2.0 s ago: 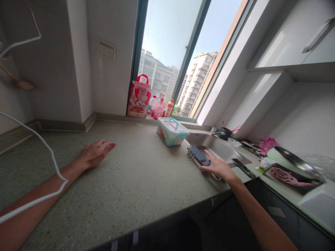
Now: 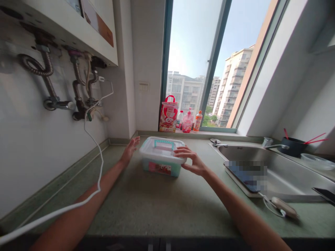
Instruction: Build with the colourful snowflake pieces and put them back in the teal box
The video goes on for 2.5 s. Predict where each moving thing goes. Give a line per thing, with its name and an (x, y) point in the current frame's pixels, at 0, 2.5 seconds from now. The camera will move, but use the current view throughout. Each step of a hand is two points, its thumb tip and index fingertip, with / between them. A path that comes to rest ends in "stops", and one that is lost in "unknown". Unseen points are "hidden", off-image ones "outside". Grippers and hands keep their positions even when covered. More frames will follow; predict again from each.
teal plastic box: (163, 162) (159, 169)
clear box lid with teal handle: (163, 148) (198, 139)
left hand: (134, 140)/(140, 138) (132, 142)/(144, 146)
right hand: (179, 165)/(173, 157) (201, 134)/(204, 136)

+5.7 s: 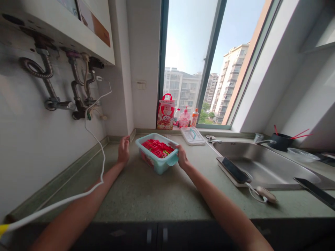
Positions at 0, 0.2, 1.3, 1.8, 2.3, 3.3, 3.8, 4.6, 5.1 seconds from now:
teal plastic box: (158, 155) (159, 154) (132, 150) (125, 149) (135, 148) (185, 147) (183, 146) (189, 144) (193, 149)
pile of colourful snowflake pieces: (158, 148) (158, 147) hidden hidden (111, 169) (130, 162) stops
left hand: (128, 140)/(130, 137) (140, 146)/(141, 141) unknown
right hand: (177, 143)/(170, 145) (176, 143)/(170, 144) (143, 138)/(141, 140) (134, 135)/(134, 136) (140, 133)/(141, 135) (196, 140)/(190, 141) (193, 148)/(188, 130) (185, 146)/(185, 141) (188, 147)/(189, 146)

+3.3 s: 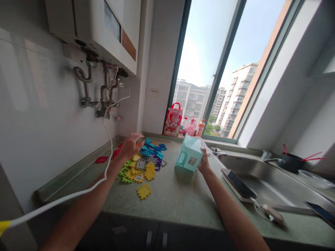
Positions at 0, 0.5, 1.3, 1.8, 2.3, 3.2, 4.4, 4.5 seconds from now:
teal plastic box: (190, 154) (189, 152) (194, 151) (198, 156) (206, 154) stops
left hand: (144, 142)/(145, 138) (177, 191)/(182, 179) (171, 177)/(173, 171) (171, 177)/(173, 172) (163, 173)/(166, 169) (153, 162)/(155, 160) (143, 150)/(146, 147) (146, 150)/(148, 146)
right hand: (201, 148)/(195, 149) (198, 155)/(195, 137) (191, 152)/(191, 148) (194, 153)/(194, 153) (209, 157)/(206, 154) (170, 166)/(168, 158) (175, 164)/(170, 160) (175, 163)/(170, 158)

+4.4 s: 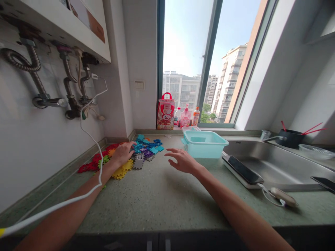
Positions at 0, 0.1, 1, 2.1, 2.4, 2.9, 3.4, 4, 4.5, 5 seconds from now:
small bunch of teal snowflake pieces: (139, 147) (139, 147) (165, 175) (164, 174) stops
teal snowflake piece stack: (157, 149) (157, 149) (157, 149) (157, 149) (157, 149) (157, 149) (160, 149) (164, 154) (167, 154) (162, 160)
left hand: (134, 150)/(136, 146) (136, 149)/(139, 145) (163, 177)/(162, 176) (160, 179)/(157, 172) (152, 160)/(154, 155) (146, 159)/(146, 157) (158, 161)/(159, 158) (158, 162)/(159, 159) (159, 161)/(159, 153) (143, 137)/(139, 138)
right hand: (170, 160)/(164, 157) (171, 159)/(164, 155) (166, 172)/(164, 169) (167, 165)/(162, 162) (173, 162)/(167, 153) (171, 161)/(166, 158) (172, 161)/(168, 153) (165, 157)/(166, 155) (169, 157)/(167, 153) (164, 164)/(163, 160)

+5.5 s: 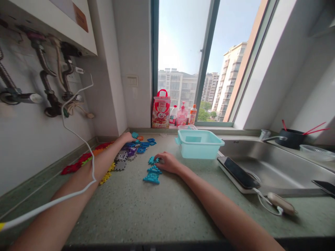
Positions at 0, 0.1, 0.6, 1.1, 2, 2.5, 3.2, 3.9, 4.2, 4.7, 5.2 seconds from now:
teal snowflake piece stack: (153, 161) (154, 161) (156, 160) (162, 151) (157, 156) (157, 155) (158, 154) (154, 157) (151, 151) (152, 154) (153, 157)
teal snowflake piece: (133, 141) (133, 141) (139, 137) (157, 156) hidden hidden hidden hidden hidden hidden hidden
teal snowflake piece: (135, 135) (135, 135) (135, 135) (135, 135) (137, 132) (139, 130) (154, 160) hidden hidden hidden hidden
left hand: (139, 141)/(134, 139) (137, 141)/(133, 139) (143, 138)/(140, 133) (159, 156)/(159, 151) (140, 134)/(137, 130) (141, 133)/(140, 131) (152, 165)/(154, 156) (152, 161)/(154, 150) (153, 156)/(155, 149) (153, 157)/(152, 155) (152, 160)/(153, 155)
right hand: (156, 165)/(154, 161) (156, 165)/(154, 161) (157, 164)/(156, 160) (163, 154)/(163, 150) (159, 161)/(158, 155) (156, 160)/(156, 154) (161, 160)/(160, 153) (155, 162)/(156, 155) (155, 153)/(157, 149) (157, 156)/(156, 149) (159, 158)/(156, 154)

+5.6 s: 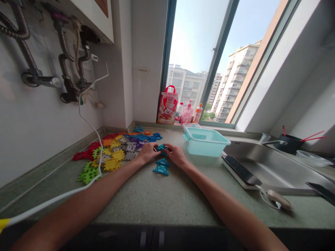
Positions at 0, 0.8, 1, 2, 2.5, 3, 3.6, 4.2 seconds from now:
left hand: (162, 152)/(160, 150) (164, 156)/(158, 152) (162, 158)/(159, 152) (162, 158)/(162, 155) (163, 158)/(162, 155) (163, 158)/(162, 156) stops

